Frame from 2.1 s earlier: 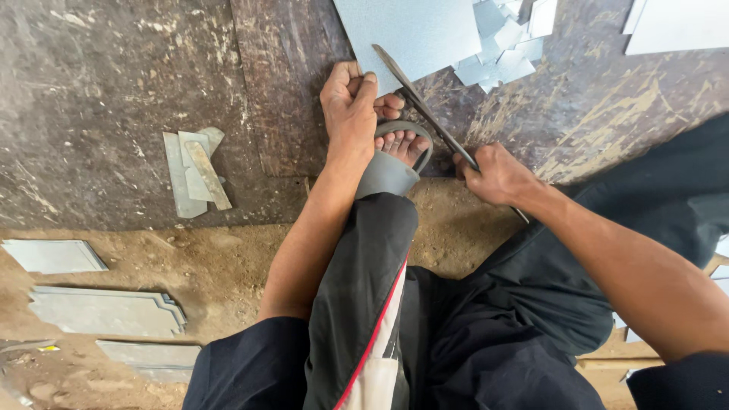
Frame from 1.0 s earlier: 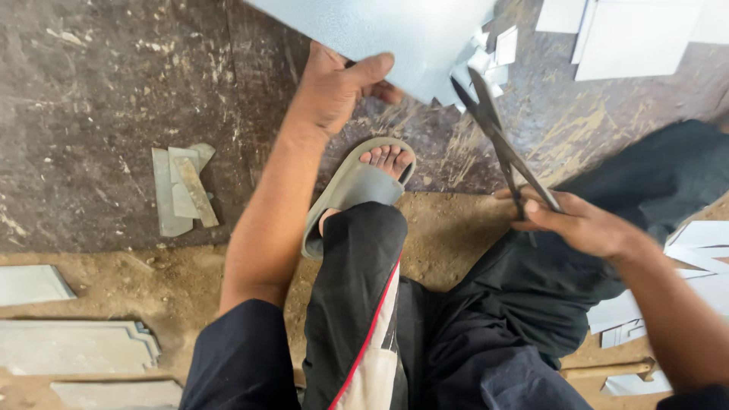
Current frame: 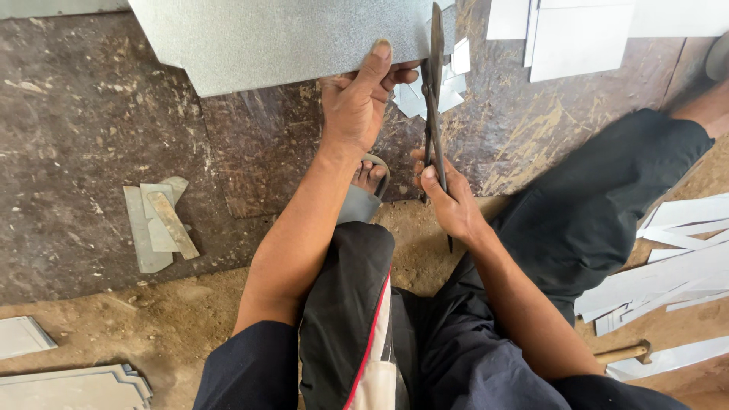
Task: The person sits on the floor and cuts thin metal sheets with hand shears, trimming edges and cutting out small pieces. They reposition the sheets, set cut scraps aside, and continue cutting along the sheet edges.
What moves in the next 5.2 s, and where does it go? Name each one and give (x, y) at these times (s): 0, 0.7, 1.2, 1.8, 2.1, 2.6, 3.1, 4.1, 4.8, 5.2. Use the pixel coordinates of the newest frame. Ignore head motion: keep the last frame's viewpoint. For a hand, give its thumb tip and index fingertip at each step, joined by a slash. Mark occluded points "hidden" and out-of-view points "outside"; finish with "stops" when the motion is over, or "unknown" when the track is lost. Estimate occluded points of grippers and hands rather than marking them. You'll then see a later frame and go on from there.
metal hand shears: (434, 114) (434, 117) (429, 115) (426, 116) (431, 127) (474, 117) stops
notched galvanized metal sheet: (285, 38) (298, 39) (310, 51) (287, 53) (275, 37) (361, 60) (354, 104) (329, 130) (324, 63) (344, 82)
left hand: (384, 54)/(390, 49) (385, 73)/(391, 64) (382, 85)/(385, 77) (381, 87)/(382, 83) (375, 73)/(371, 61) (348, 115)/(347, 79) (319, 104)/(315, 78) (294, 107)/(279, 108) (315, 93)/(291, 64) (318, 116)/(319, 99)
right hand: (424, 168)/(416, 154) (424, 167)/(415, 162) (418, 167)/(414, 157) (415, 167)/(414, 156) (426, 187)/(416, 166) (498, 130)/(494, 125) (418, 128)/(413, 144) (359, 113)/(360, 103) (379, 104)/(388, 115) (389, 117)/(383, 114)

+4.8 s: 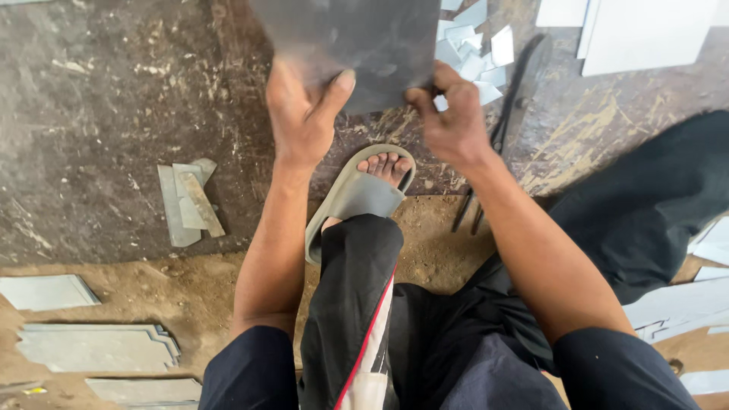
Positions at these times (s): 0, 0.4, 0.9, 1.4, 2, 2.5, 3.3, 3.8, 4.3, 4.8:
metal hand shears: (510, 114) (510, 114) (510, 114) (510, 114) (511, 125) (516, 138) (473, 158) (467, 137) (458, 129) (455, 123)
notched galvanized metal sheet: (355, 48) (375, 68) (364, 76) (370, 79) (368, 77) (378, 72) (416, 43) (418, 36) (396, 23) (391, 34)
left hand: (344, 81)/(321, 49) (346, 104)/(349, 84) (362, 115)/(371, 105) (374, 116)/(377, 103) (374, 113)/(373, 95) (386, 109)/(387, 95) (421, 76)/(415, 56) (426, 74)/(425, 58) (416, 71)/(410, 45) (414, 79)/(406, 56)
right hand: (411, 92)/(419, 105) (420, 107)/(415, 103) (413, 111)/(416, 118) (426, 130)/(444, 97) (473, 157)/(513, 140) (493, 180)/(493, 176) (460, 214)/(450, 202) (454, 182)/(448, 182) (448, 171)/(450, 182) (443, 165)/(447, 174)

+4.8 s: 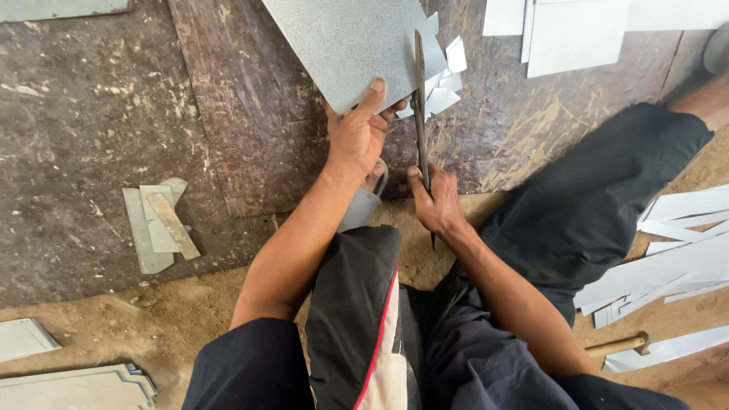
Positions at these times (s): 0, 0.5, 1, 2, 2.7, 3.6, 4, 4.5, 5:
metal hand shears: (420, 128) (419, 153) (426, 157) (413, 138) (395, 143) (382, 143) (386, 141) (394, 147) (537, 109)
notched galvanized metal sheet: (353, 48) (340, 37) (291, 84) (300, 98) (285, 87) (284, 87) (282, 93) (285, 78) (302, 27)
left hand: (378, 88)/(369, 68) (349, 74)/(338, 53) (273, 107)/(265, 94) (268, 113)/(262, 100) (260, 116)/(255, 104) (259, 119)/(256, 106) (261, 119)/(257, 107) (264, 111)/(261, 94) (291, 85)/(280, 56)
right hand: (413, 169)/(417, 178) (436, 202)/(419, 197) (464, 196)/(504, 202) (452, 159)/(459, 159) (438, 158)/(477, 169) (425, 164)/(448, 167) (419, 165)/(433, 167) (431, 175)/(441, 167) (498, 156)/(488, 164)

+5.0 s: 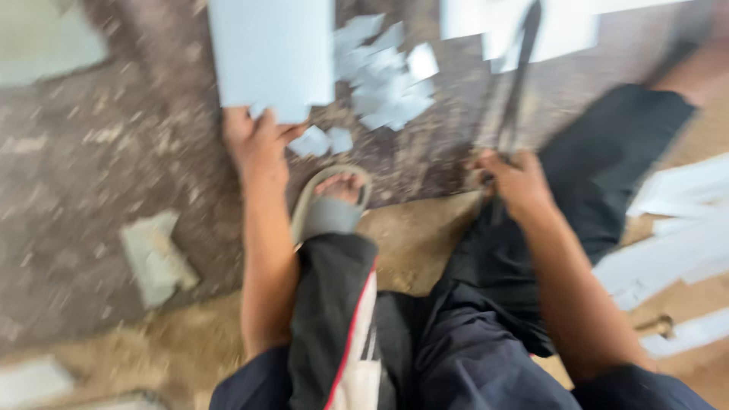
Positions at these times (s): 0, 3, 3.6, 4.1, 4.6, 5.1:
small metal corner offcuts: (320, 141) (320, 141) (315, 145) (327, 57) stops
left hand: (270, 109)/(256, 84) (117, 316)/(73, 340) (230, 157)/(208, 144) (265, 154)/(255, 145) (263, 152)/(255, 147) (278, 149)/(272, 138)
right hand: (484, 153)/(476, 161) (499, 115)/(501, 98) (330, 149)/(328, 146) outside outside outside

